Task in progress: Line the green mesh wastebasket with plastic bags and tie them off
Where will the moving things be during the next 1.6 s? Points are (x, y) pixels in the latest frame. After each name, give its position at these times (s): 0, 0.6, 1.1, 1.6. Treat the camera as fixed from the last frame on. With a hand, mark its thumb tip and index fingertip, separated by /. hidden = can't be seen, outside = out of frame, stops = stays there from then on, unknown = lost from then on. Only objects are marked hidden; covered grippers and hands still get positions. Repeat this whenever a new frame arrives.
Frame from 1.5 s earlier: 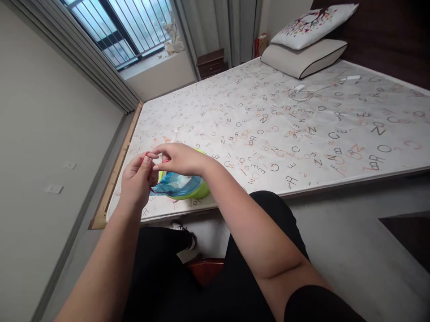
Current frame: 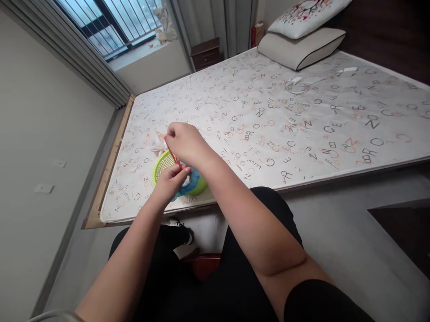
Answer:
blue drawstring plastic bag: (189, 182) (174, 186) (170, 189) (179, 182)
left hand: (190, 169)/(187, 176) (156, 157)/(158, 163) (162, 170)/(162, 173) (172, 183)/(177, 182)
right hand: (167, 135)/(168, 142) (172, 177)/(167, 176) (164, 168)/(163, 171) (157, 153)/(159, 158)

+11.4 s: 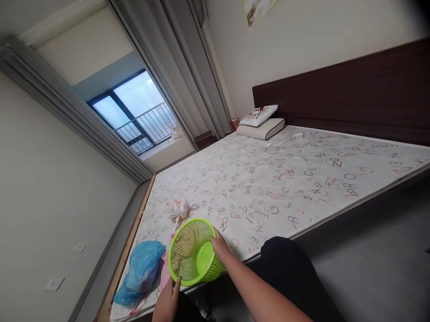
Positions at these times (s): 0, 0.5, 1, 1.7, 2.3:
green mesh wastebasket: (196, 253) (198, 234) (207, 225) (221, 212) (221, 212)
white shopping bag with orange print: (179, 211) (187, 204) (188, 206) (189, 242) (190, 242)
left hand: (178, 276)/(179, 269) (178, 219)/(176, 218) (183, 213)/(182, 215) (193, 247)/(194, 246) (191, 243)/(194, 245)
right hand: (210, 240)/(206, 228) (219, 225)/(220, 214) unknown

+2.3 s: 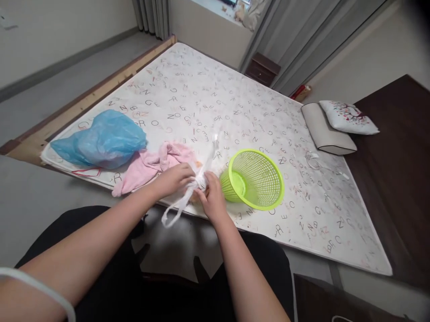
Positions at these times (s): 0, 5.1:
blue drawstring plastic bag: (106, 140) (96, 150)
right hand: (199, 189)/(202, 178) (133, 159)/(129, 147)

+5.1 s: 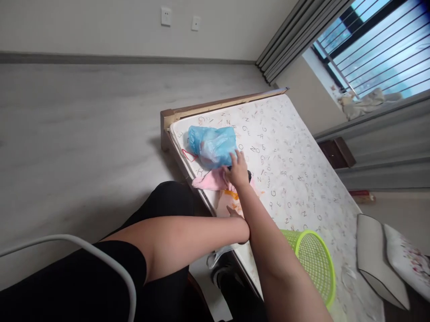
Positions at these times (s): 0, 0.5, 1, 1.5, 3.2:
blue drawstring plastic bag: (214, 146) (246, 146) (319, 255) (323, 302) (255, 276)
right hand: (227, 167)/(229, 156) (294, 159)/(293, 159) (296, 276)/(296, 262) unknown

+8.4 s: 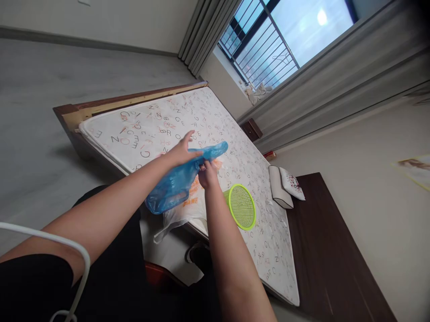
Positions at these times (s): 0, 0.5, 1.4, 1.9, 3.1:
blue drawstring plastic bag: (176, 181) (173, 174) (170, 164) (173, 164) (173, 164)
white shopping bag with orange print: (188, 205) (192, 200) (196, 195) (224, 233) (247, 221)
right hand: (203, 158)/(205, 157) (187, 226)/(190, 217) (202, 225)/(197, 220) (242, 233)/(239, 219) (258, 230)/(258, 226)

